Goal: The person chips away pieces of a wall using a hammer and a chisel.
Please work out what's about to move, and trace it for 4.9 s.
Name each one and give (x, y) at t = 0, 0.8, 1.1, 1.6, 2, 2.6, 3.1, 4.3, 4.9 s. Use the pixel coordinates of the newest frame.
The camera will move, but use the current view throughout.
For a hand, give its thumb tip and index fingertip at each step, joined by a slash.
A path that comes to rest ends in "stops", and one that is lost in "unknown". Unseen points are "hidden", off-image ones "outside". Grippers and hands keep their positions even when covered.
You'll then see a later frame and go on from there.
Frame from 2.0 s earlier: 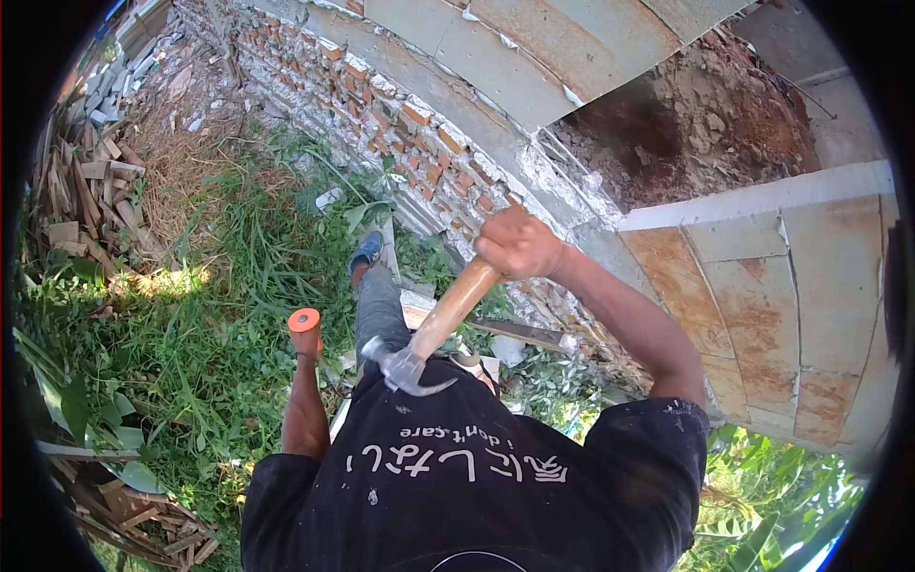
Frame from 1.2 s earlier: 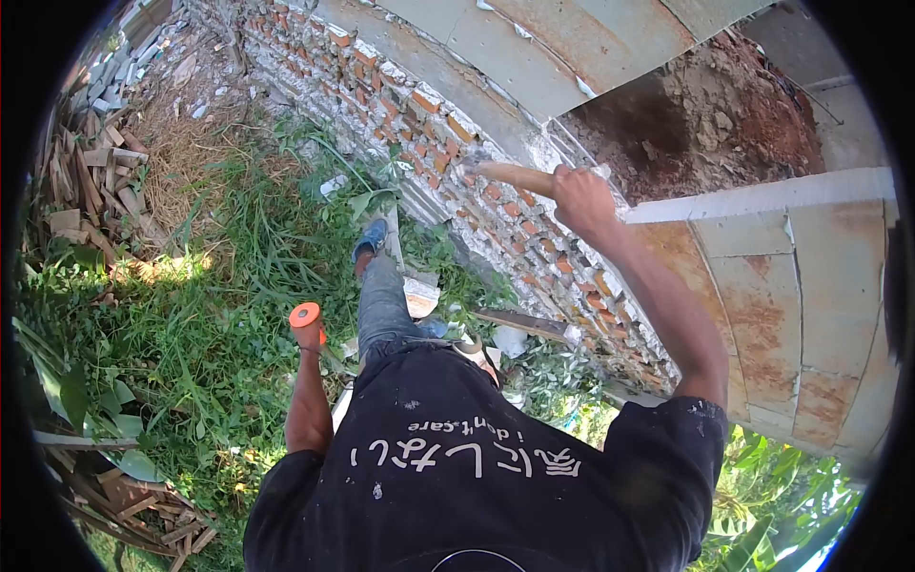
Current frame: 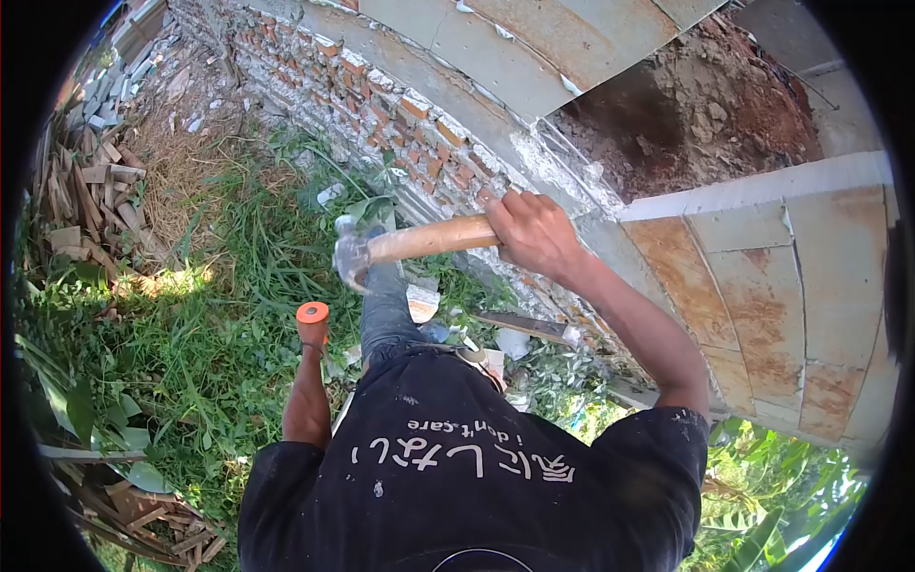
wooden-handled claw hammer: (426, 239) (554, 231) (579, 209) (599, 217) (597, 212) (566, 318) (481, 296) (282, 376) (297, 429)
chisel with orange grip and hand guard: (313, 317) (310, 311) (317, 307) (309, 324) (326, 268) (368, 227) (408, 148) outside outside
left hand: (325, 311)/(321, 312) (327, 308)/(322, 306) (334, 304)/(331, 303) (327, 319)/(323, 315) (341, 269)/(338, 269) (377, 237)/(379, 227) (402, 159)/(417, 152) outside outside
right hand: (507, 230)/(503, 211) (523, 269)/(534, 266) (553, 220)/(550, 221) (576, 229)/(584, 234) (561, 244)/(574, 241) (531, 329)/(536, 329) (482, 285)/(478, 285) (324, 390)/(332, 388) (340, 423)/(346, 418)

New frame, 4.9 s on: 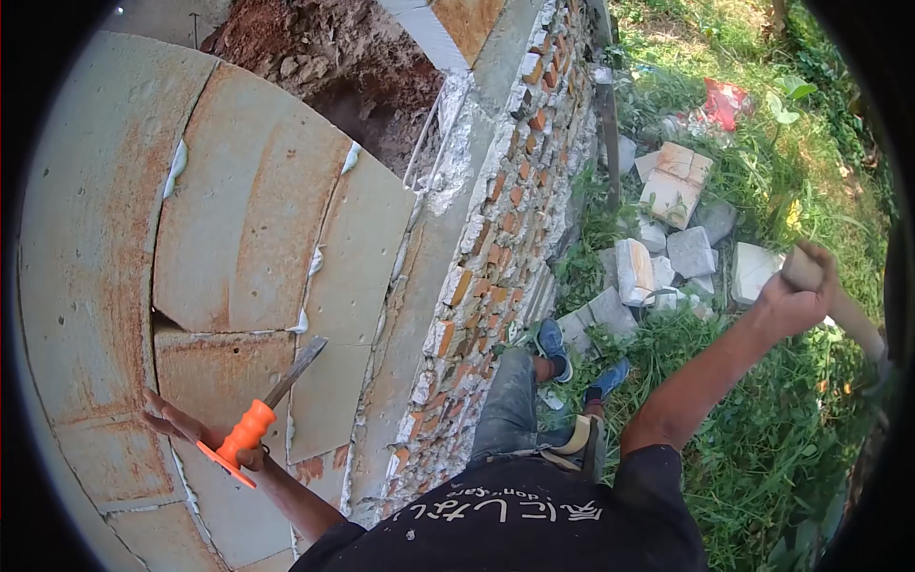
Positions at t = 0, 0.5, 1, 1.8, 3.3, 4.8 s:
wooden-handled claw hammer: (846, 315) (649, 174) (557, 187) (501, 177) (497, 181) (661, 191)
chisel with orange grip and hand guard: (262, 412) (259, 421) hidden hidden (248, 425) (248, 420)
right hand: (827, 266)/(820, 262) (609, 205)/(614, 204) (561, 206)/(560, 206) (592, 175)/(591, 173) (569, 220)/(568, 221) (619, 162)/(625, 167)

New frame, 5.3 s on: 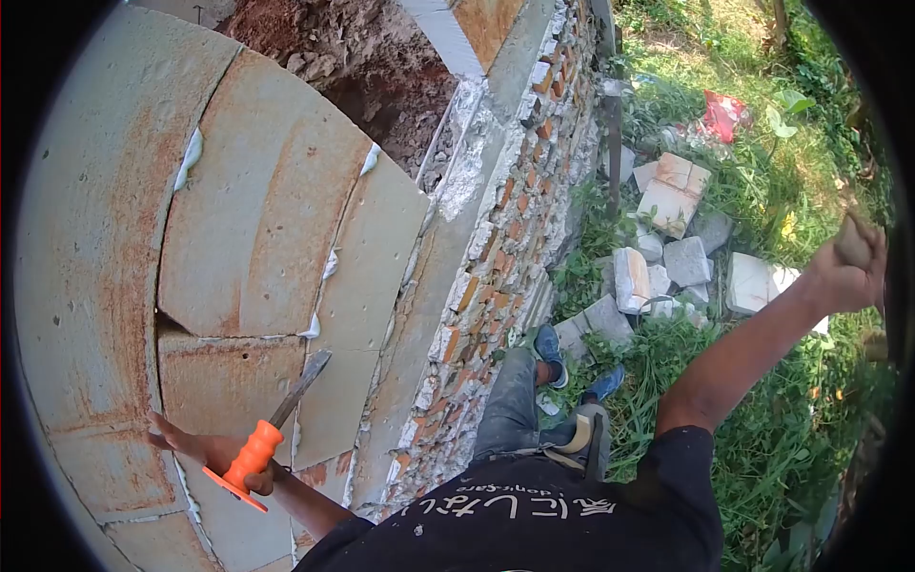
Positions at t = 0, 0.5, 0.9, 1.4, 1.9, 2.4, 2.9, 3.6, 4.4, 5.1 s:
wooden-handled claw hammer: (862, 249) (639, 155) (864, 344) (830, 200) (526, 170) (856, 338) (850, 178) (782, 142) (854, 172) (740, 101)
right hand: (871, 238)/(866, 236) (601, 188)/(606, 187) (860, 256)/(856, 255) (793, 185)/(792, 186) (507, 201)/(510, 200) (851, 239)/(843, 236) (796, 155)/(800, 160) (725, 146)/(728, 147) (799, 150)/(797, 148) (673, 128)/(683, 125)

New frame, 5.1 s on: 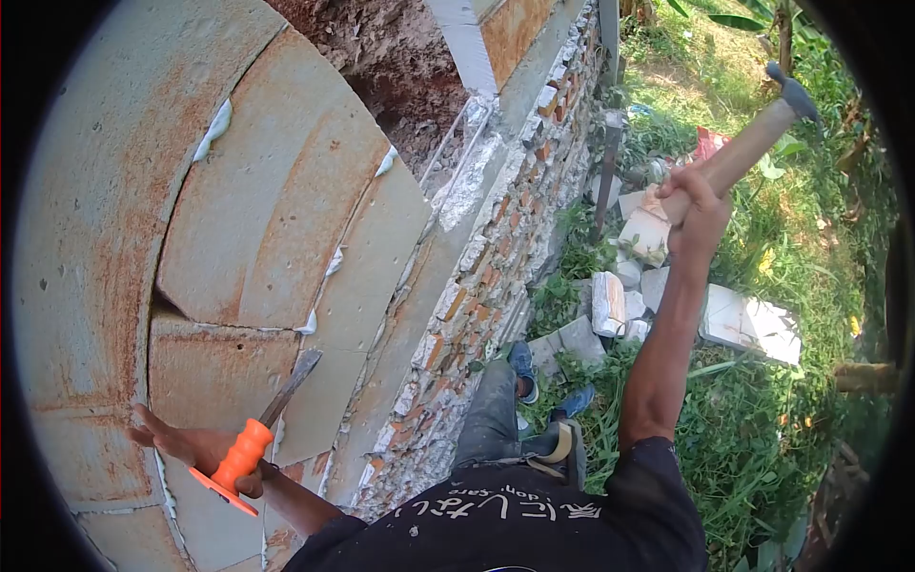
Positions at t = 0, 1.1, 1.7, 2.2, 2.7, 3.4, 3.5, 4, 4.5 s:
wooden-handled claw hammer: (741, 153) (785, 318) (836, 346) (617, 230) (634, 279) (615, 258) (500, 245) (801, 404) (767, 247)
chisel with orange grip and hand guard: (257, 433) (258, 428) (274, 422) (266, 433) (267, 425) (266, 426) (267, 432) (268, 431) (271, 443)
left hand: (240, 485)/(148, 439) (240, 485)/(149, 434) (251, 476)/(158, 423) (237, 488)/(142, 432) (240, 473)/(149, 434) (242, 479)/(148, 437) (245, 476)/(144, 431) (247, 484)/(147, 440) (255, 491)/(153, 442)
right hand: (677, 170)/(686, 168) (761, 240)/(755, 241) (825, 303)/(820, 302) (579, 251)/(583, 252) (670, 275)/(670, 275) (643, 243)/(642, 243) (534, 242)/(537, 243) (817, 345)/(819, 344) (717, 239)/(720, 238)

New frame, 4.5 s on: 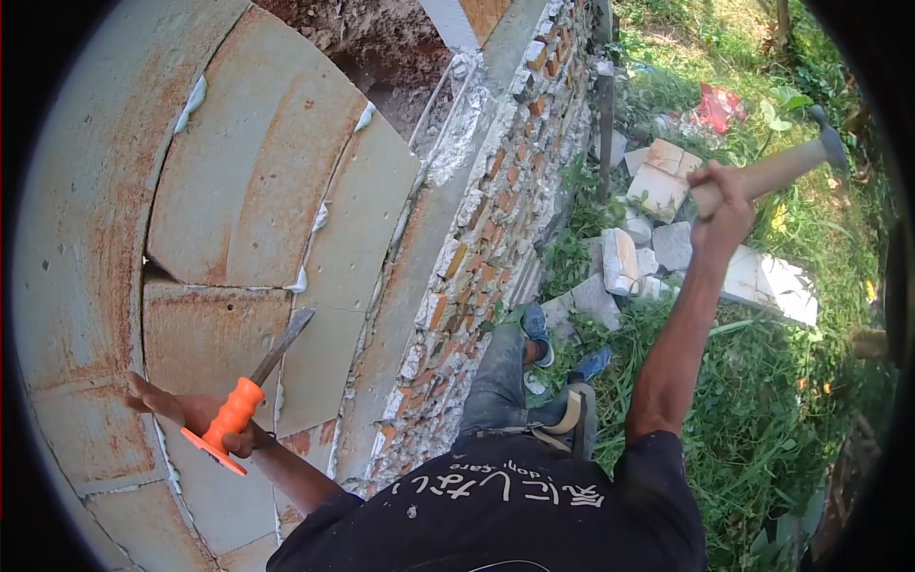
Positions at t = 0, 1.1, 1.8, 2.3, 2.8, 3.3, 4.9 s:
wooden-handled claw hammer: (771, 173) (672, 230) (795, 321) (802, 219) (519, 199) (734, 273) (887, 285)
right hand: (716, 166)/(720, 167) (624, 178)/(628, 185) (795, 252)/(786, 255) (758, 198)/(764, 201) (496, 235)/(498, 230) (717, 209)/(721, 214) unknown

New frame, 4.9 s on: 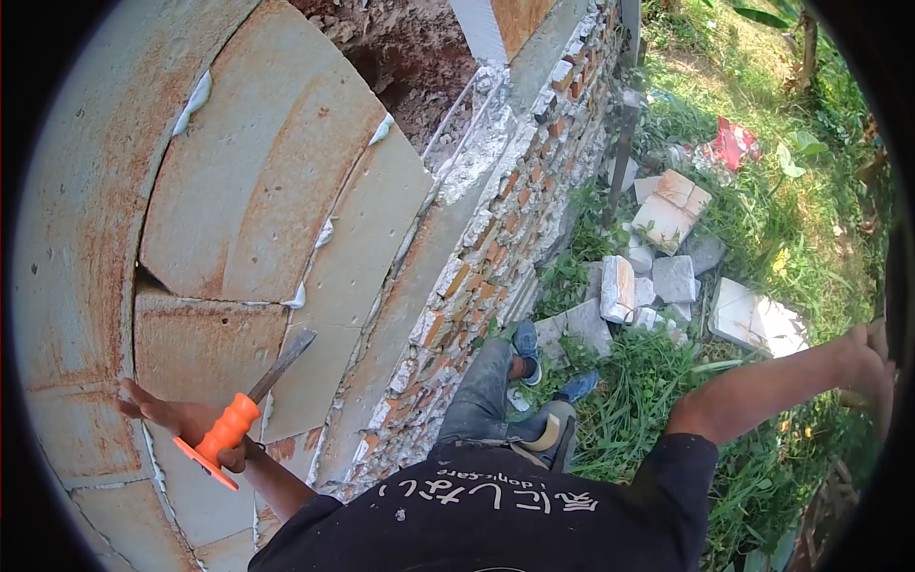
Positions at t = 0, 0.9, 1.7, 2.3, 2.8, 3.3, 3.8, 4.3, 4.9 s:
wooden-handled claw hammer: (879, 365) (820, 363) (757, 301) (875, 355) (716, 211) (634, 206) (877, 303) (594, 159) (515, 181)
left hand: (225, 462)/(136, 402) (225, 458)/(131, 404) (221, 458)/(125, 409) (225, 462)/(129, 416) (220, 470)/(129, 414) (221, 465)/(131, 418) (219, 466)/(131, 420) (218, 465)/(133, 409) (214, 462)/(129, 418)

